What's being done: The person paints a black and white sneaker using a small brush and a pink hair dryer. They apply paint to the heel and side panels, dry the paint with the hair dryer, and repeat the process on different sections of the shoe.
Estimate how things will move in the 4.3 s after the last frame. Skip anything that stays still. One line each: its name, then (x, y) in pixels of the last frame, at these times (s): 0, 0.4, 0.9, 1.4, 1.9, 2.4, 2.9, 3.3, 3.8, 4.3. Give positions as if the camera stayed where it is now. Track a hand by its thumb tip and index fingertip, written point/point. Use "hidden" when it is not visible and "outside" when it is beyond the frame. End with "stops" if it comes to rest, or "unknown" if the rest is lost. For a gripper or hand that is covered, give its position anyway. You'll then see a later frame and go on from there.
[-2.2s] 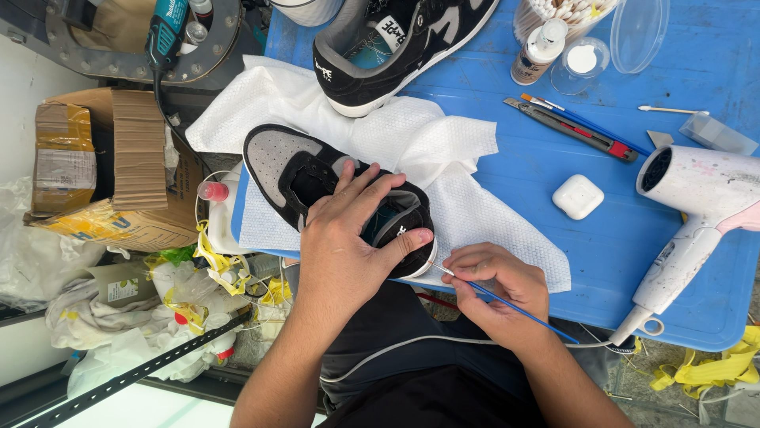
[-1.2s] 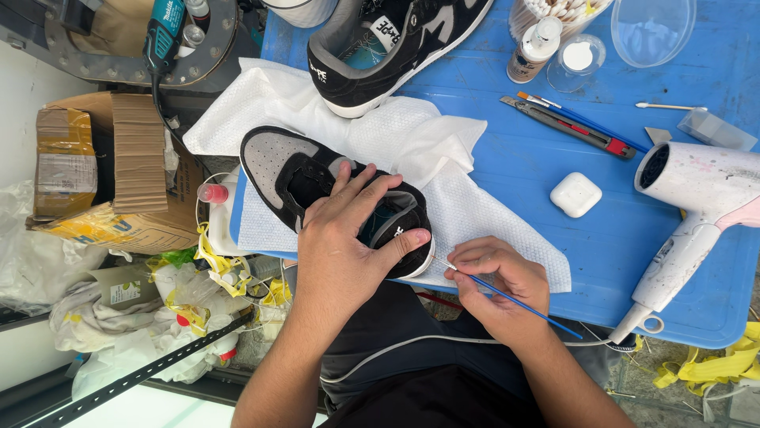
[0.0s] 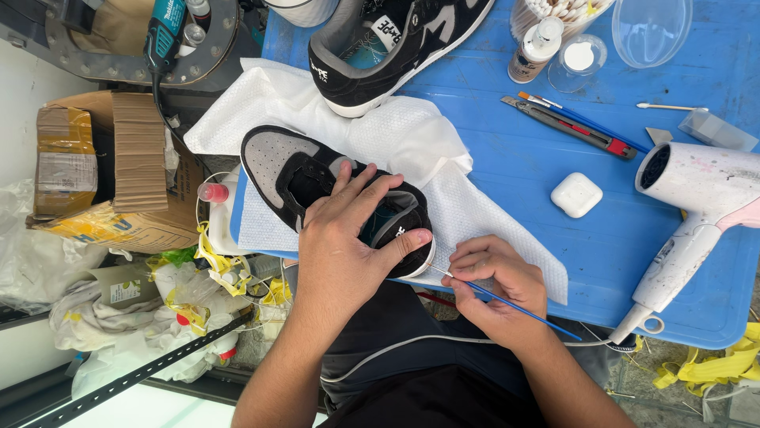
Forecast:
black and grey sneaker: (324, 191) (324, 191) (324, 190) (324, 190) (325, 190) (333, 195) (352, 195) stops
thin blue paintbrush: (508, 303) (512, 298) (511, 296) (509, 302) (523, 291) (496, 225) (511, 225) (511, 225) (512, 211) (431, 324)
pink and white hair dryer: (705, 200) (705, 200) (705, 200) (705, 200) (705, 200) (705, 200) (705, 200) (739, 198) (627, 203) (627, 205)
right hand: (456, 283)/(455, 279) (459, 276)/(463, 269) (459, 274)/(462, 266) (457, 283)/(458, 278) (489, 259)/(495, 251) (491, 236)/(503, 188) (632, 253)/(720, 221) (678, 259)/outside (600, 280)/(647, 228) (614, 283)/(643, 231)

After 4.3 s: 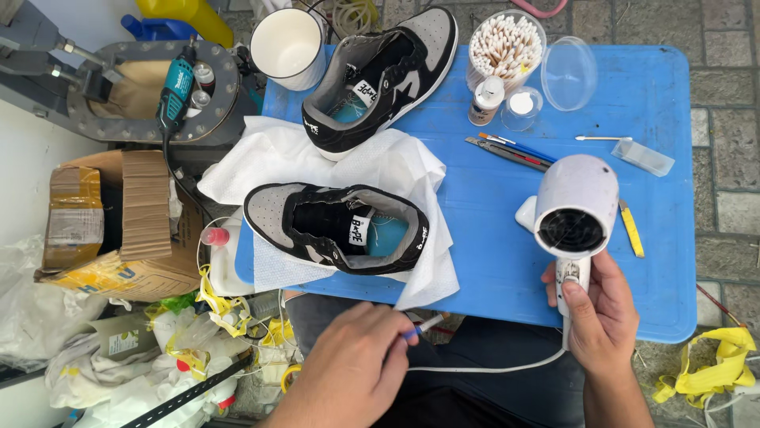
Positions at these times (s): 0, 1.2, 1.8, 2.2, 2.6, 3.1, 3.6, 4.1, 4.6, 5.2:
thin blue paintbrush: (413, 333) (431, 328) (522, 250) (533, 267) (530, 297) (397, 229) (400, 217) (398, 207) stops
pink and white hair dryer: (576, 216) (625, 182) (605, 172) (572, 136) (487, 144) (537, 177) (516, 223) (535, 235) (527, 239) (523, 243)
white earbuds case: (525, 214) (525, 214) (541, 200) (514, 196) (467, 191) stops
flat textured white wipe: (431, 262) (431, 262) (460, 228) (457, 225) (460, 235) (453, 240) stops
left hand: (405, 343)/(406, 336) (452, 325)/(418, 304) (504, 258)/(506, 245) (519, 273)/(517, 253) (513, 301)/(512, 282) (427, 252)/(398, 224) (436, 244)/(401, 224) (430, 234)/(417, 198) (433, 232)/(418, 195) (432, 232)/(400, 221)
right hand: (569, 282)/(585, 235) (570, 261)/(586, 198) (560, 226)/(581, 180) (551, 213)/(540, 149) (495, 209)/(478, 152) (514, 245)/(544, 203) (522, 279)/(539, 236) (535, 283)/(543, 257) (524, 289)/(542, 261) (523, 293)/(540, 266)

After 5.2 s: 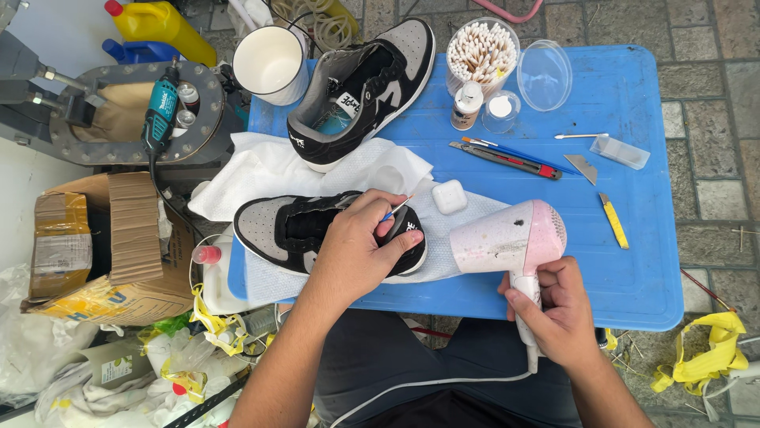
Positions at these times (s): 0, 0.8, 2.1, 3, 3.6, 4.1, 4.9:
thin blue paintbrush: (388, 215) (389, 215) (391, 202) (392, 190) (392, 191) (392, 196) (372, 253)
pink and white hair dryer: (513, 245) (515, 243) (513, 247) (516, 246) (518, 243) (515, 242) (551, 237)
left hand: (422, 237)/(389, 228) (423, 237)/(388, 234) (421, 228)/(400, 200) (422, 213)/(379, 213) (424, 212)/(380, 214) (423, 217)/(391, 213) (413, 282)/(366, 258)
right hand: (514, 294)/(530, 267) (514, 291)/(530, 266) (516, 294)/(533, 268) (520, 296)/(533, 268) (519, 292)/(535, 267) (517, 293)/(534, 270) (563, 284)/(591, 246)

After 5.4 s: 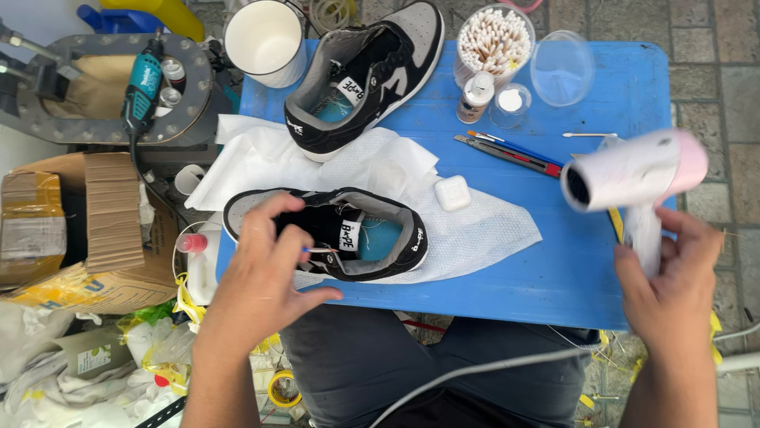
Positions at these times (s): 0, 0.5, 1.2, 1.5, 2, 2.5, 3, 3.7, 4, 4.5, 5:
black and grey sneaker: (328, 234) (326, 235) (342, 213) (342, 215) (335, 219) (353, 220) (374, 220) (367, 226) (362, 226) (332, 237) (353, 233)
thin blue paintbrush: (308, 250) (312, 227) (330, 175) (330, 175) (329, 175) (345, 171) (355, 175) (329, 201) (322, 207) (291, 229) (308, 220)
pink and white hair dryer: (635, 178) (654, 112) (623, 126) stops
left hand: (336, 299)/(304, 252) (334, 291)/(304, 237) (343, 239)/(321, 181) (343, 239)/(320, 182) (345, 236)/(315, 185) (364, 215)/(335, 186) (371, 221)/(345, 190) (356, 240)/(327, 212) (356, 241)/(321, 218) (328, 253)/(287, 241) (345, 248)/(305, 238)
right hand: (620, 244)/(668, 216) (639, 178)/(664, 149) (458, 263)/(464, 240) (445, 268)/(452, 247) (452, 265)/(463, 236) (475, 264)/(492, 228) (483, 259)/(501, 230) (479, 264)/(495, 257) (476, 264)/(491, 259) (472, 263)/(487, 259) (467, 264)/(478, 260)

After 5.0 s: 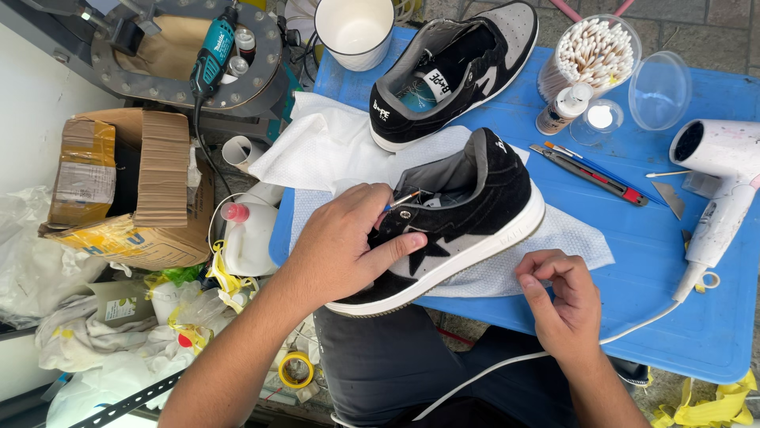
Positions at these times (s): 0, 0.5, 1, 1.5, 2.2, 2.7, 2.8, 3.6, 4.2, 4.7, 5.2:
black and grey sneaker: (437, 228) (421, 226) (331, 230) (332, 266) (359, 226) (364, 232) (361, 229) (385, 231) (390, 221) (389, 216) (405, 206)
thin blue paintbrush: (388, 207) (383, 194) (307, 300) (326, 321) (319, 289) (275, 257) (289, 260) (279, 271) (307, 234) (284, 226) (282, 264)
left hand: (424, 242)/(379, 224) (415, 234)/(374, 218) (307, 234)/(313, 221) (291, 282)/(303, 274) (327, 260)/(324, 259) (308, 276)/(279, 256) (301, 269)/(285, 253) (330, 253)/(283, 270) (342, 231)/(312, 237) (342, 220)/(287, 230) (352, 262)/(290, 260)
right hand: (527, 279)/(540, 277) (502, 273)/(511, 273) (476, 288)/(461, 259) (444, 352)/(455, 302) (442, 308)/(451, 244) (445, 309)/(457, 242) (445, 310)/(456, 242) (497, 270)/(496, 221) (501, 255)/(503, 218) (506, 249)/(517, 244) (520, 235)/(526, 220)

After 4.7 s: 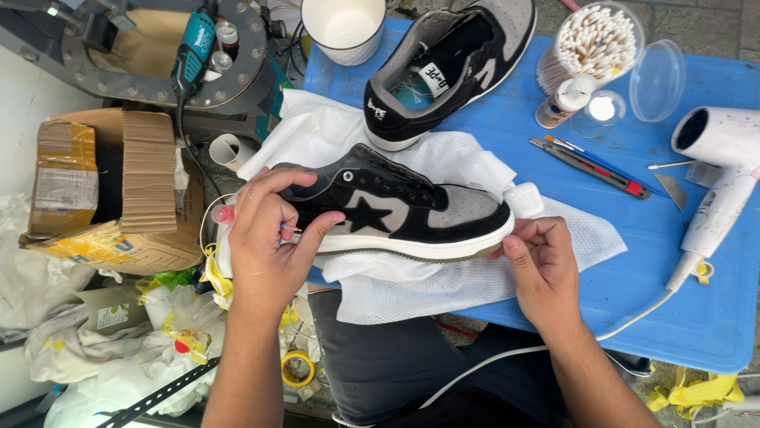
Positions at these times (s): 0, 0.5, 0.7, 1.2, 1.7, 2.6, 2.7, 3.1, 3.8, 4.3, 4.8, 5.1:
black and grey sneaker: (389, 212) (404, 200) (402, 198) (412, 195) (403, 194) (405, 200) (405, 202) (405, 204) (397, 241) (404, 233) (298, 219) (214, 240)
thin blue paintbrush: (283, 227) (282, 265) (283, 251) (268, 254) (271, 239) (261, 248) (261, 248) (264, 250) (264, 279) (376, 291) (185, 339) (114, 328)
crumpled white wipe: (410, 160) (410, 160) (410, 160) (410, 160) (410, 160) (410, 160) (410, 160) (410, 160) (410, 160) (410, 160) (419, 199) (405, 203)
left hand: (342, 218)/(286, 231) (353, 259)/(290, 260) (349, 253)/(288, 244) (318, 257)/(272, 258) (336, 244)/(283, 249) (337, 252)/(280, 256) (338, 255)/(281, 257) (343, 259)/(283, 257) (299, 289)/(284, 259) (392, 308)/(367, 280) (264, 291)/(191, 331) (203, 283)/(138, 332)
right hand: (509, 240)/(520, 234) (523, 226)/(528, 210) (527, 223)/(531, 211) (533, 218)/(531, 215) (533, 218)/(532, 208) (517, 237)/(532, 211) (517, 238)/(532, 211) (520, 235)/(533, 211) (528, 254)/(548, 205) (524, 257)/(543, 213) (385, 303)/(411, 241) (366, 318)/(381, 301)

